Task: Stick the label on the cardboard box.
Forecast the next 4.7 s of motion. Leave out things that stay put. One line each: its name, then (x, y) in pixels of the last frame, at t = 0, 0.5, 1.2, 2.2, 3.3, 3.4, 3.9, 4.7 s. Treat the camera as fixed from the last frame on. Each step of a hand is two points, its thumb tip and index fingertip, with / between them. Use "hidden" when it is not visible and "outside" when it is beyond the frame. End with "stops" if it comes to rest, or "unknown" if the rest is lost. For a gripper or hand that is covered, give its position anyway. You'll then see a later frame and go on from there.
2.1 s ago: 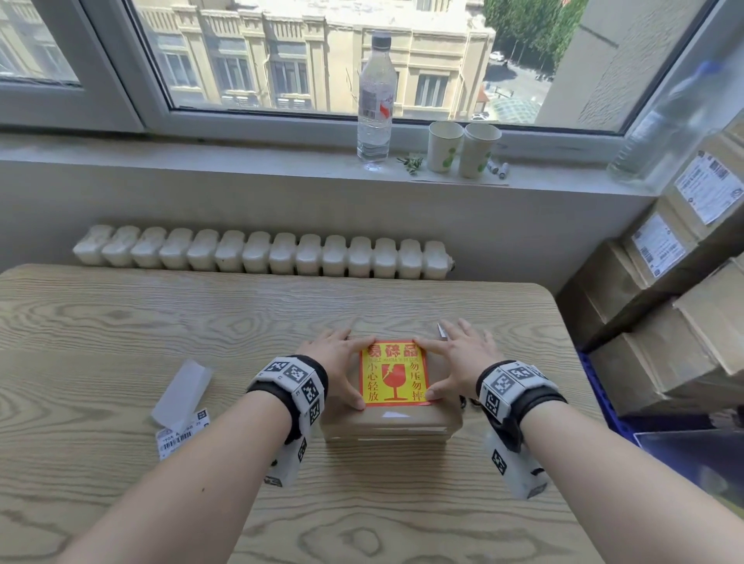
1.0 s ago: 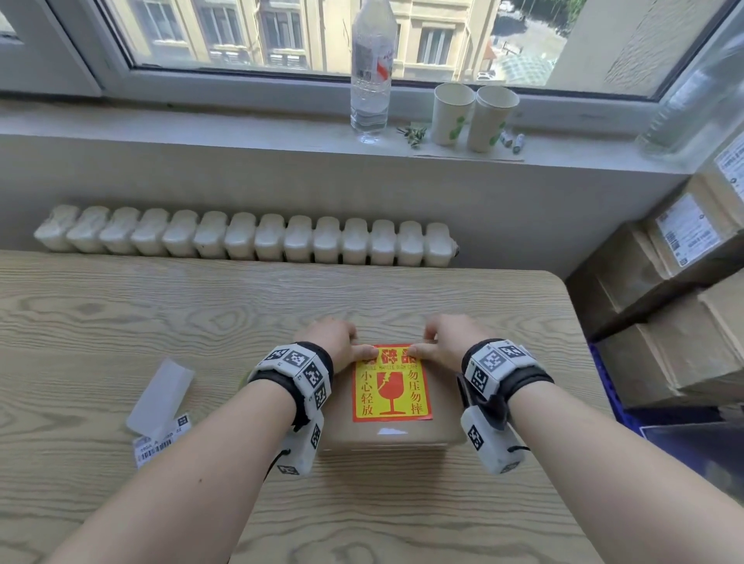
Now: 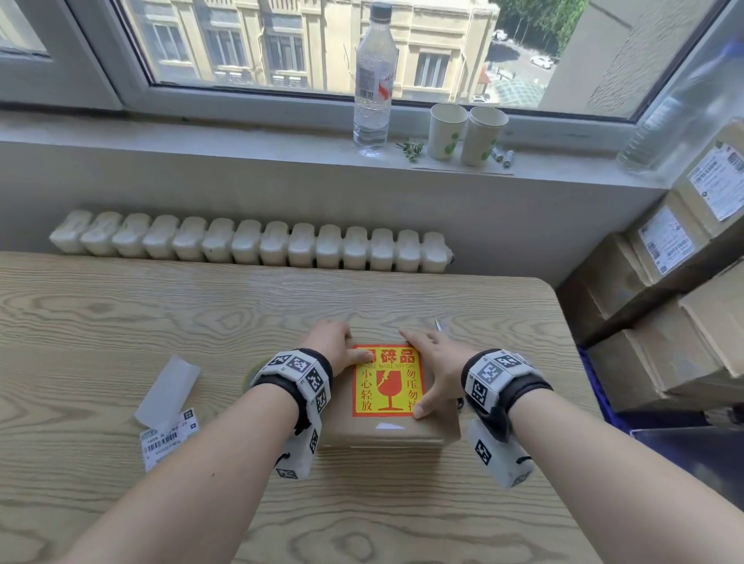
small cardboard box with yellow fragile sticker: (388, 399) (385, 407) (387, 409) (372, 397) stops
white printed shipping label: (169, 438) (169, 438) (169, 438) (169, 438) (199, 465) (207, 452) (297, 399) (380, 378)
left hand: (373, 353)/(349, 339) (349, 353)/(322, 361) (348, 355)/(321, 355) (147, 442)/(140, 442) (190, 449)/(185, 432) (194, 417)/(191, 419) (260, 352)/(259, 360) (326, 337)/(326, 351)
right hand: (413, 417)/(401, 328) (415, 368)/(428, 348) (445, 349)/(459, 361) (221, 426)/(225, 425) (209, 428)/(212, 430) (213, 416)/(222, 416) (300, 350)/(305, 357) (395, 315)/(391, 334)

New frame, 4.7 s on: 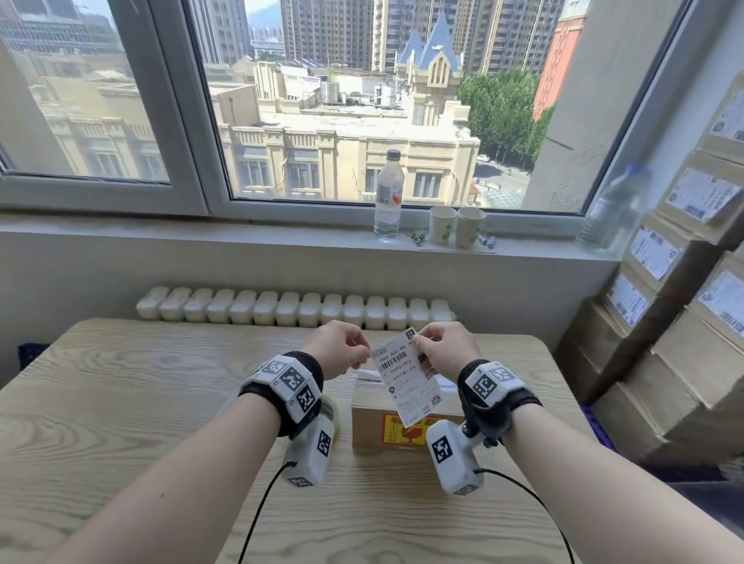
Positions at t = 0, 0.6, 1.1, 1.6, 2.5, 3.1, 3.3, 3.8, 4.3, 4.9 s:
white printed shipping label: (406, 377) (394, 371) (396, 376) (381, 364) (381, 377) (380, 378) (384, 379) (381, 381) (367, 328) (397, 332)
white label backing paper: hidden hidden hidden hidden hidden hidden hidden hidden (329, 349) (282, 380)
left hand: (367, 348)/(368, 356) (374, 334)/(377, 341) (386, 334)/(387, 342) (368, 329)/(369, 339) (365, 329)/(370, 337) (368, 332)/(372, 339) (369, 331)/(374, 340) (365, 335)/(370, 340) (310, 337)/(315, 346) (260, 361)/(260, 384)
right hand: (414, 334)/(412, 346) (385, 338)/(387, 341) (391, 339)/(391, 347) (404, 337)/(399, 335) (376, 344)/(370, 326) (374, 343)/(365, 330) (374, 342)/(363, 329) (369, 337)/(366, 332) (390, 326)/(389, 323) (434, 325)/(433, 312)

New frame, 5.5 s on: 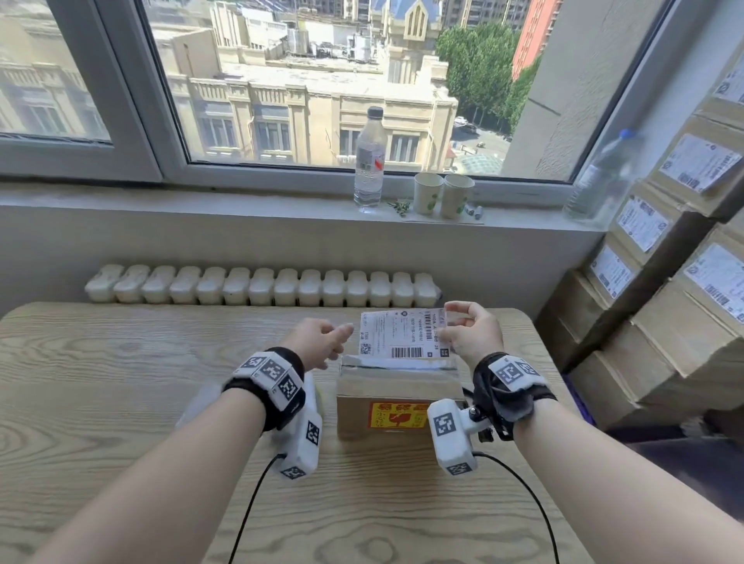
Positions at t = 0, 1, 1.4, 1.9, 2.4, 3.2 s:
white printed shipping label: (405, 335) (403, 365) (398, 366) (395, 367) (398, 367) (395, 359)
left hand: (351, 327)/(346, 342) (381, 383)/(374, 341) (384, 378)/(382, 323) (375, 382)/(376, 338) (362, 380)/(365, 338) (360, 350)/(345, 360)
right hand: (437, 333)/(442, 309) (426, 378)/(425, 329) (404, 376)/(403, 334) (408, 383)/(404, 341) (431, 380)/(428, 344) (428, 351)/(437, 361)

